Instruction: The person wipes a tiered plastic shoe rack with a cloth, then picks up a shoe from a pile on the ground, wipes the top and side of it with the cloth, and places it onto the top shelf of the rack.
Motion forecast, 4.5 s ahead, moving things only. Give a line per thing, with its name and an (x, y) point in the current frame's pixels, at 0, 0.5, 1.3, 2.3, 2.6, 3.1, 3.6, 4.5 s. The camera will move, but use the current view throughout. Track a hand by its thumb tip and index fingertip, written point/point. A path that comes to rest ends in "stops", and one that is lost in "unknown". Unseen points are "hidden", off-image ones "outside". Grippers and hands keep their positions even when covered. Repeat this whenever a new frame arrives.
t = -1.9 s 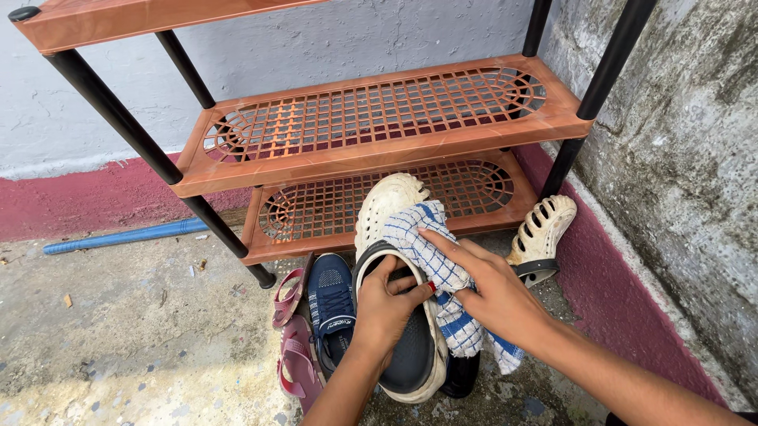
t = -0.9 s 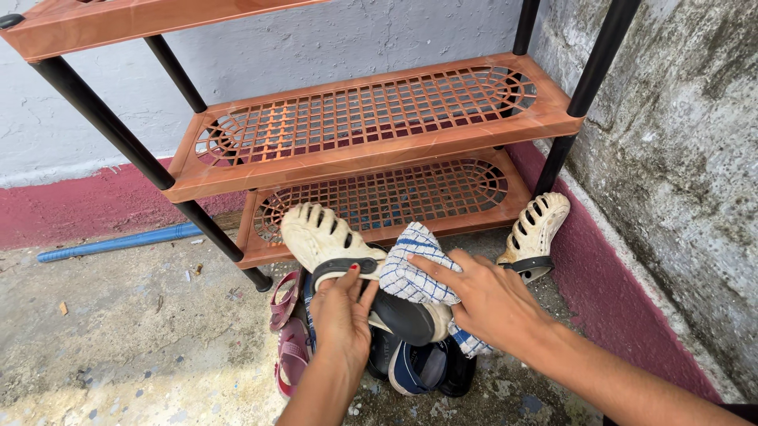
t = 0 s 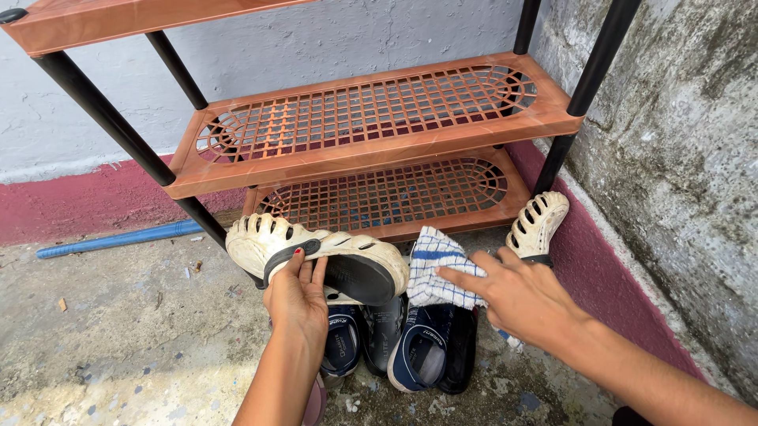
cream clog with dark strap: (317, 258) (326, 259) (388, 258) (408, 265) (396, 270) (392, 271) (415, 291) (423, 292)
blue and white checked cloth: (443, 272) (417, 302) (424, 259) (488, 222) (437, 254) (500, 266) (395, 243) (418, 243)
left hand: (299, 253)/(297, 250) (321, 258)/(310, 255) (382, 264)/(381, 240) (412, 317)/(423, 282) (405, 325)/(423, 284) (403, 328)/(416, 299) (421, 350)/(416, 347) (415, 305)/(411, 269)
right hand: (503, 295)/(437, 267) (485, 330)/(407, 304) (478, 259)/(411, 247) (510, 253)/(470, 200) (465, 290)/(419, 231) (507, 264)/(485, 215) (449, 275)/(382, 239) (468, 274)/(404, 241)

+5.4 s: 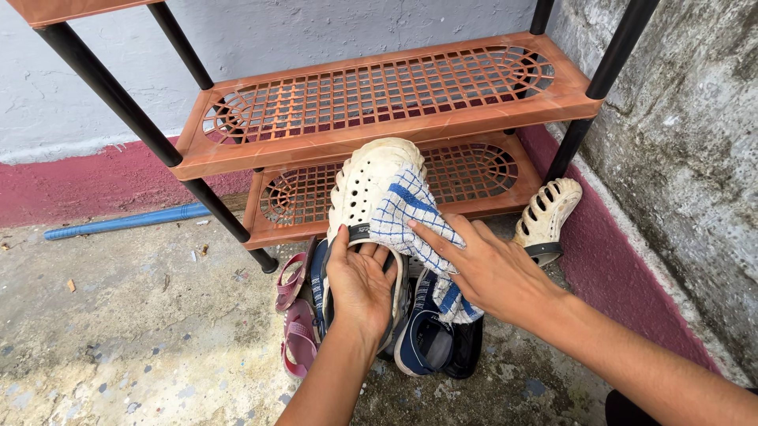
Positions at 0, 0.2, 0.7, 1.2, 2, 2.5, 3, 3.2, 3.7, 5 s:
cream clog with dark strap: (371, 237) (379, 238) (386, 257) (395, 249) (404, 248) (392, 257) (407, 251) (395, 253) (410, 250) (395, 256)
blue and white checked cloth: (420, 231) (433, 210) (444, 215) (439, 206) (455, 195) (424, 239) (467, 187) (430, 222) (471, 178) (427, 232)
left hand: (341, 229)/(373, 212) (362, 227)/(392, 218) (398, 245)/(421, 242) (388, 237)/(423, 237) (388, 236)/(427, 236) (377, 243)/(412, 244) (391, 241)/(427, 243) (382, 238)/(416, 239) (393, 239)/(430, 240) (384, 240)/(418, 240)
right hand: (458, 269)/(409, 221) (468, 240)/(413, 201) (474, 257)/(426, 202) (475, 248)/(415, 208) (487, 238)/(427, 201) (462, 273)/(405, 241) (508, 222)/(455, 184) (480, 255)/(416, 223) (507, 216)/(456, 182) (460, 271)/(405, 239)

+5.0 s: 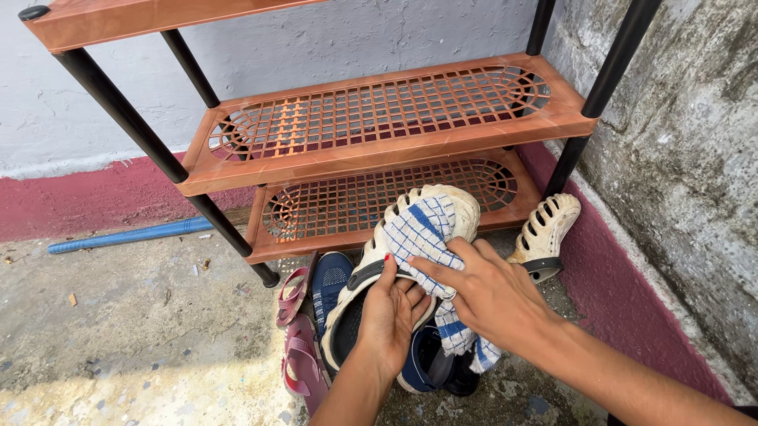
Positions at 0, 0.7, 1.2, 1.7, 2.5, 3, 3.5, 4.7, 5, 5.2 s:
cream clog with dark strap: (397, 272) (397, 267) (415, 267) (399, 262) (391, 252) (385, 217) outside outside outside outside
blue and white checked cloth: (429, 248) (427, 250) (483, 201) (448, 251) (454, 248) (506, 183) (500, 171) (483, 159) (480, 159) (489, 157)
left hand: (386, 256)/(420, 256) (378, 250)/(419, 248) (397, 254)/(433, 250) (360, 258)/(399, 242) (337, 240)/(385, 224) (330, 181)/(370, 175) outside (278, 30)/outside outside outside
right hand: (462, 288)/(407, 256) (457, 285)/(408, 255) (509, 239)/(468, 193) (461, 275)/(451, 207) (468, 269)/(443, 202) (520, 172)/(533, 109) (520, 155)/(535, 102) (501, 159)/(512, 123) (497, 165)/(509, 127) (507, 163)/(521, 122)

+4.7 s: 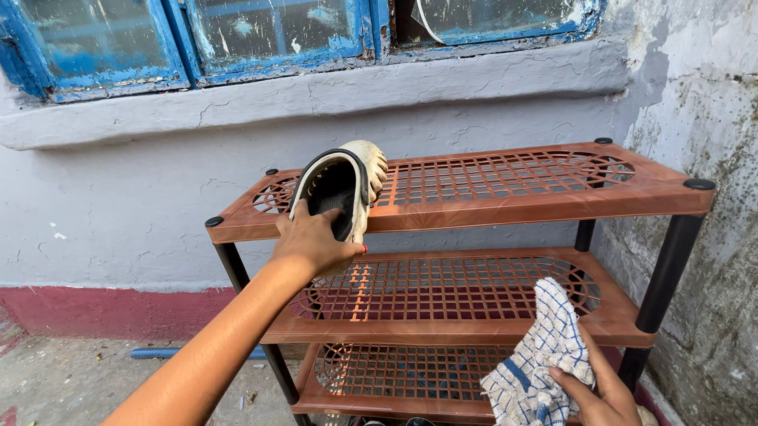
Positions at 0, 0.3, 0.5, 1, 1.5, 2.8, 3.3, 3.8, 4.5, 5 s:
cream clog with dark strap: (339, 192) (330, 179) (315, 172) (303, 180) (304, 186) stops
blue and white checked cloth: (539, 361) (535, 359) (545, 360) (592, 372) outside outside (542, 386) (499, 374) (473, 400) (483, 413)
left hand: (368, 252)/(343, 209) (346, 211)/(318, 178) (329, 202)/(294, 169) (348, 181)/(303, 146) outside/(566, 381) outside outside outside (451, 421)/(470, 411) (455, 421)/(468, 410)
right hand: (557, 367)/(568, 328) (554, 372)/(565, 330) (565, 372)/(577, 329) (606, 365)/(622, 325) (668, 423)/(658, 364) outside/(634, 343) outside/(512, 393) outside/(493, 397) outside/(465, 424) outside

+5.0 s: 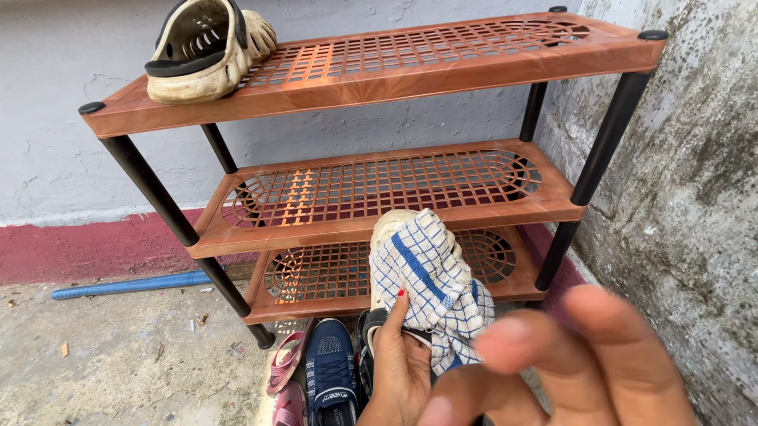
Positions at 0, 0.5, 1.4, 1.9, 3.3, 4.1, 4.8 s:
cream clog with dark strap: (409, 314) (423, 323) (413, 321) (434, 328) (445, 348) (437, 345) (423, 358)
blue and white checked cloth: (429, 282) (444, 291) (446, 288) (449, 288) (475, 279) stops
left hand: (403, 291)/(415, 282) (414, 296)/(425, 286) (416, 297)/(426, 292) (430, 310)/(449, 298) (418, 320)/(463, 318) (411, 312)/(459, 310) (471, 367)/(470, 349)
right hand: (521, 420)/(488, 347) (527, 363)/(524, 309) (474, 370)/(480, 316) (432, 368)/(428, 301) (470, 302)/(454, 273) (486, 321)/(448, 279) (507, 333)/(450, 288)

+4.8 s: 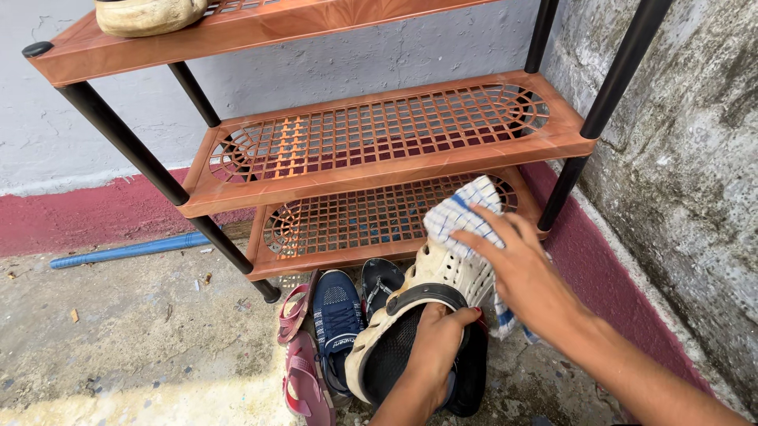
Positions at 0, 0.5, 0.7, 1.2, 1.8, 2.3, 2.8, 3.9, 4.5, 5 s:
cream clog with dark strap: (424, 305) (414, 302) (411, 290) (407, 290) (423, 281) (429, 286) (442, 293) (461, 301) (409, 279) (444, 286)
blue and white checked cloth: (471, 227) (425, 274) (475, 223) (417, 274) (443, 259) (488, 230) (490, 241) (513, 243) (468, 290) (499, 267)
left hand: (473, 311)/(470, 294) (457, 324)/(460, 299) (468, 328)/(464, 330) (457, 330)/(454, 292) (468, 305)/(459, 296) (466, 304)/(465, 284) (439, 275)/(456, 272) (456, 282)/(478, 278) (393, 267)/(412, 247) (442, 271)/(463, 261)
right hand: (509, 275)/(449, 234) (487, 323)/(416, 293) (534, 272)/(457, 231) (479, 324)/(410, 295) (501, 302)/(437, 268) (507, 264)/(469, 221) (497, 257)/(471, 208) (516, 235)/(510, 188) (472, 284)/(468, 233) (505, 275)/(497, 224)

